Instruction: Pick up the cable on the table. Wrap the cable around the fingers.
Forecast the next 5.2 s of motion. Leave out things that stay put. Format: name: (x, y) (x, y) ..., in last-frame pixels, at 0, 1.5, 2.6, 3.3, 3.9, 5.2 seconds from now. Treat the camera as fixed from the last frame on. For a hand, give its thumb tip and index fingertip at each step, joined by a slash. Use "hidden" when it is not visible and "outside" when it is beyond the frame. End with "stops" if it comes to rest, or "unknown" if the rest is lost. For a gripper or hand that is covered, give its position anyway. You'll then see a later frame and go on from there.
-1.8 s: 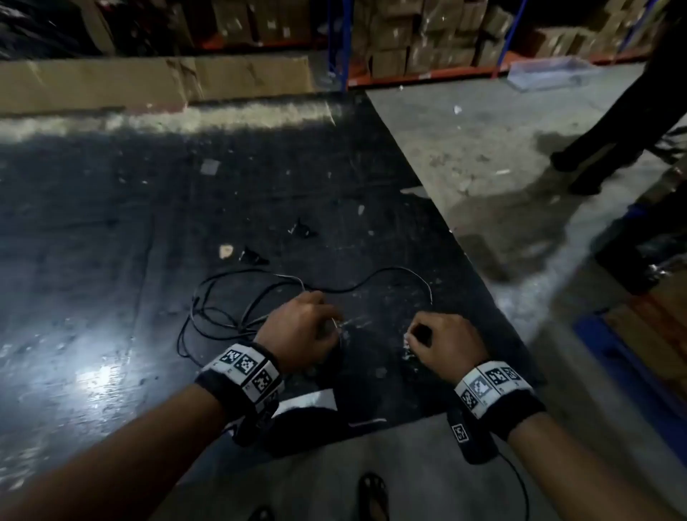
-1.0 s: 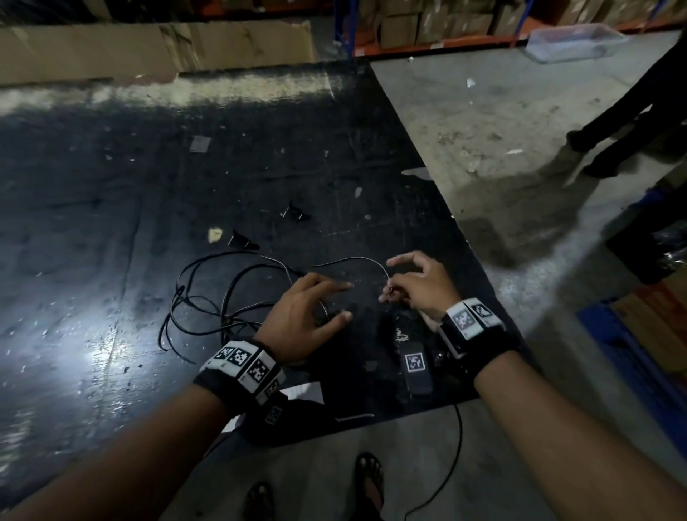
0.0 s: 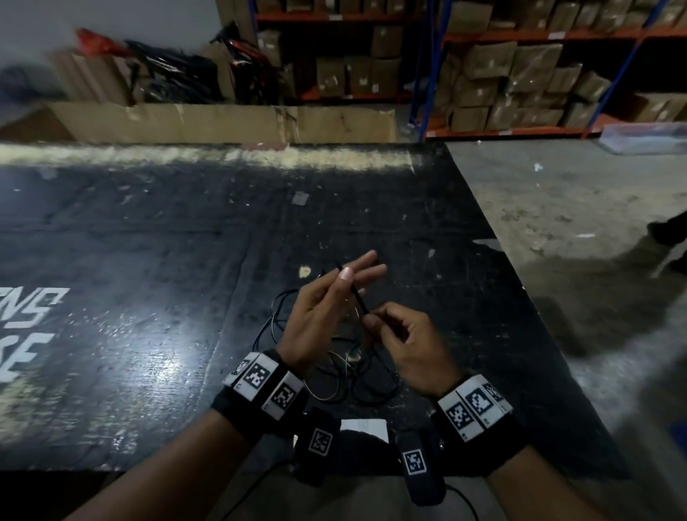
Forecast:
black cable: (343, 354) (340, 270) (307, 268) (267, 211) (247, 177) (286, 257)
left hand: (347, 275)/(369, 261) (296, 201)/(318, 187) (304, 252)/(331, 257) (221, 145)/(252, 127) (203, 128)/(237, 110) (284, 232)/(309, 242)
right hand: (368, 317)/(365, 330) (336, 216)/(330, 235) (301, 212)/(320, 229) (305, 284)/(294, 308) (313, 263)/(319, 296) (294, 230)/(304, 233)

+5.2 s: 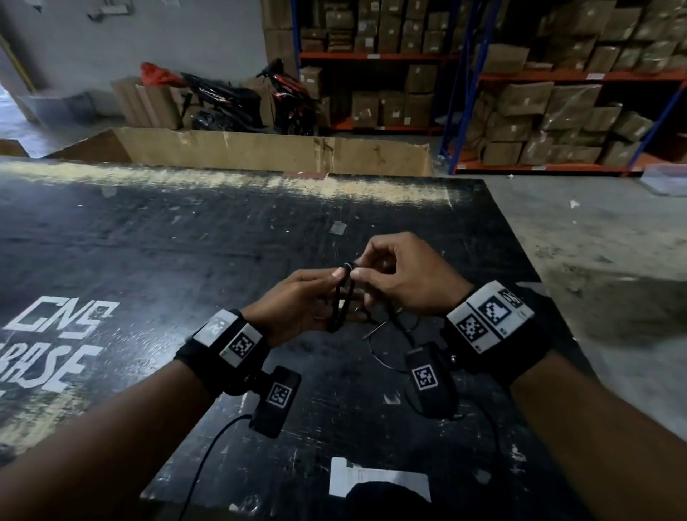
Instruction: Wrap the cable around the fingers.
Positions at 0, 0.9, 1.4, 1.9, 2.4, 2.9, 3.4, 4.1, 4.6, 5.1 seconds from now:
black cable: (342, 299) (320, 241) (345, 333) (332, 327) (326, 282) (312, 227) (282, 194) (308, 223) (280, 217) (312, 265)
left hand: (341, 273)/(364, 284) (296, 200)/(333, 184) (357, 316)/(355, 347) (349, 302)/(359, 323) (323, 252)/(343, 252) (294, 194)/(315, 181) (253, 153)/(277, 138) (296, 194)/(318, 182) (259, 185)/(285, 174) (303, 230)/(342, 220)
right hand: (353, 272)/(363, 276) (335, 329)/(321, 340) (360, 307)/(381, 303) (360, 278)/(390, 297) (346, 308)/(348, 322) (360, 363)/(342, 319) (377, 364)/(374, 358) (315, 288)/(322, 287) (329, 305)/(315, 335) (346, 300)/(354, 322)

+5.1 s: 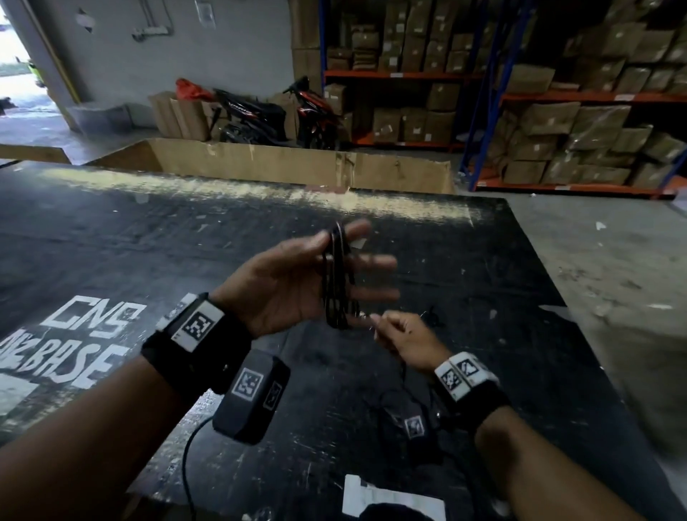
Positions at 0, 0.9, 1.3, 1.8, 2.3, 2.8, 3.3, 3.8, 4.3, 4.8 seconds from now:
black cable: (338, 279) (347, 287) (342, 270) (359, 370) (351, 306) (332, 274) (278, 225) (323, 249) (309, 244) (331, 275)
left hand: (335, 247)/(372, 239) (336, 259)/(363, 243) (329, 237)/(364, 223) (371, 354)/(378, 371) (354, 279)/(371, 287) (334, 245)/(346, 244) (273, 194)/(287, 192) (320, 223)/(335, 221) (307, 219)/(322, 216) (339, 250)/(350, 251)
right hand: (367, 315)/(375, 338) (371, 333)/(354, 358) (371, 344)/(365, 380) (375, 321)/(399, 324) (387, 305)/(385, 299) (403, 318)/(392, 320) (424, 394)/(423, 397) (373, 320)/(371, 289) (387, 323)/(374, 324) (393, 314)/(399, 317)

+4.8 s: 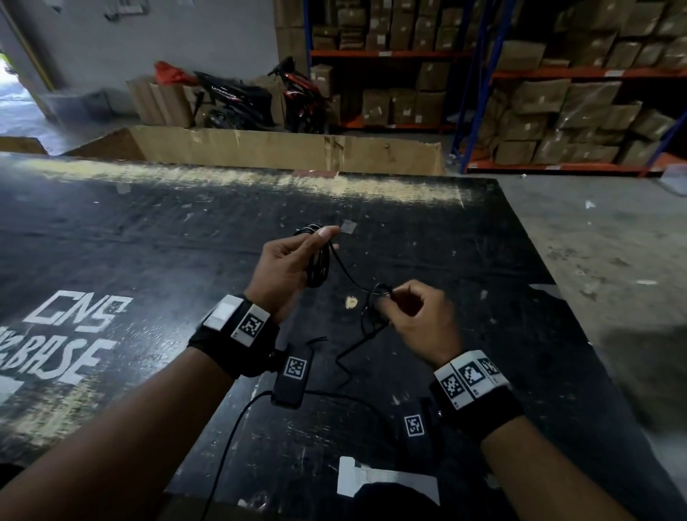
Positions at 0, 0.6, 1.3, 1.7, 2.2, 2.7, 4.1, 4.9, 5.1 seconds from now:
black cable: (318, 260) (318, 249) (284, 256) (254, 248) (244, 243) (293, 247) (346, 349) (322, 213) (329, 225)
left hand: (324, 233)/(337, 234) (306, 221)/(327, 209) (278, 224)/(291, 219) (246, 217)/(261, 214) (235, 213)/(252, 209) (296, 219)/(307, 221) (354, 327)/(379, 325) (307, 180)/(336, 163) (317, 191)/(357, 173)
right hand: (382, 297)/(389, 300) (352, 311)/(335, 312) (410, 265)/(406, 268) (444, 271)/(451, 293) (414, 303)/(443, 333) (396, 335)/(401, 331) (368, 264)/(384, 287) (361, 336)/(358, 371) (379, 325)/(377, 347)

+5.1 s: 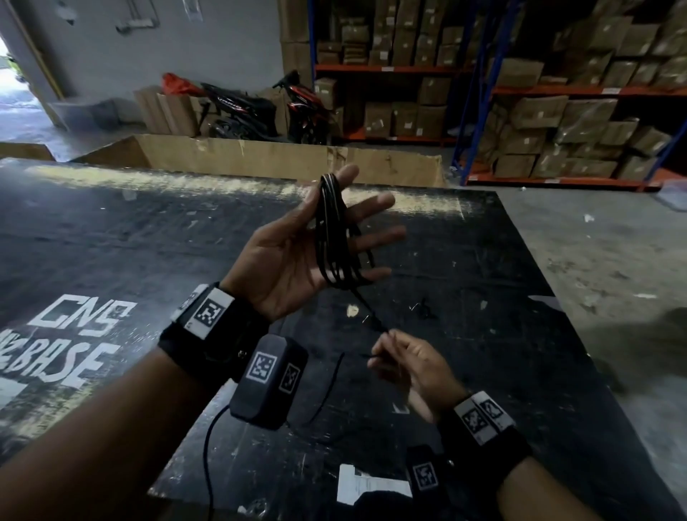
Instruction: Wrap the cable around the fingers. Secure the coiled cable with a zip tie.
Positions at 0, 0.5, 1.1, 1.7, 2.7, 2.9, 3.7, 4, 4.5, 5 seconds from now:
black cable: (335, 234) (353, 357) (320, 283) (352, 359) (332, 302) (350, 309) (347, 322) (365, 344) (374, 398) (379, 392)
left hand: (325, 202)/(363, 185) (363, 338)/(395, 328) (307, 254)/(334, 238) (358, 337)/(387, 334) (314, 266)/(346, 253) (326, 279)/(358, 268) (319, 313)/(328, 333) (321, 312)/(332, 310) (377, 352)/(366, 388) (371, 341)/(381, 372)
right hand: (381, 332)/(379, 355) (386, 268)/(385, 286) (371, 332)/(346, 345) (375, 296)/(384, 311) (367, 337)/(367, 344) (372, 327)/(373, 326) (375, 326)/(377, 321) (385, 329)/(384, 324) (382, 370)/(394, 357) (392, 357)/(391, 350)

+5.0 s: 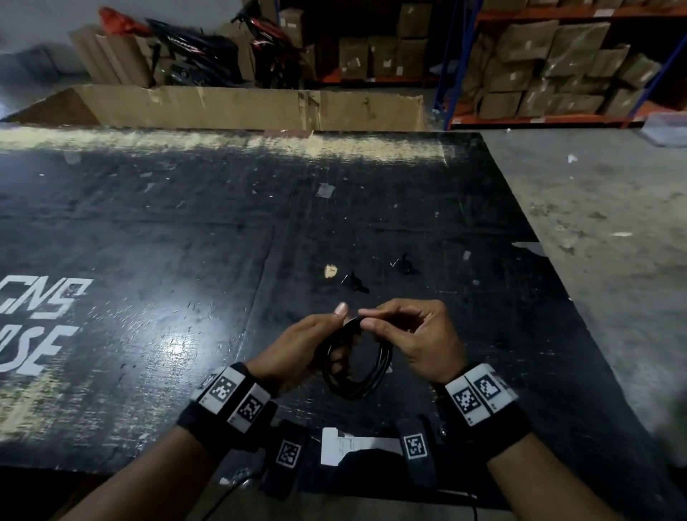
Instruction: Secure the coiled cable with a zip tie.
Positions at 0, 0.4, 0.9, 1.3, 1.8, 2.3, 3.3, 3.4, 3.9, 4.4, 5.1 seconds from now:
black cable: (355, 360) (335, 347) (307, 316) (309, 301) (345, 294) (360, 298) (357, 312) (357, 311) (357, 335) (360, 358) (363, 281)
small black cable tie: (353, 283) (353, 283) (350, 276) (350, 276) (354, 277) (358, 279) (363, 279) (364, 278) (372, 311) (381, 329) (320, 267)
left hand: (344, 307)/(357, 339) (323, 315)/(324, 332) (293, 292)/(296, 309) (299, 281)/(300, 300) (344, 290)/(342, 303) (355, 302)/(350, 314) (350, 290)/(356, 282) (351, 291)/(357, 284) (354, 318)/(359, 321) (362, 339)/(356, 350) (331, 279)/(352, 294)
right hand: (368, 322)/(367, 314) (344, 310)/(340, 301) (347, 277)/(360, 273) (358, 277)/(363, 269) (358, 300)/(362, 297) (370, 303)/(381, 298) (380, 303)/(379, 297) (386, 305)/(383, 296) (382, 317)/(383, 308) (383, 339)/(400, 315) (391, 293)/(385, 284)

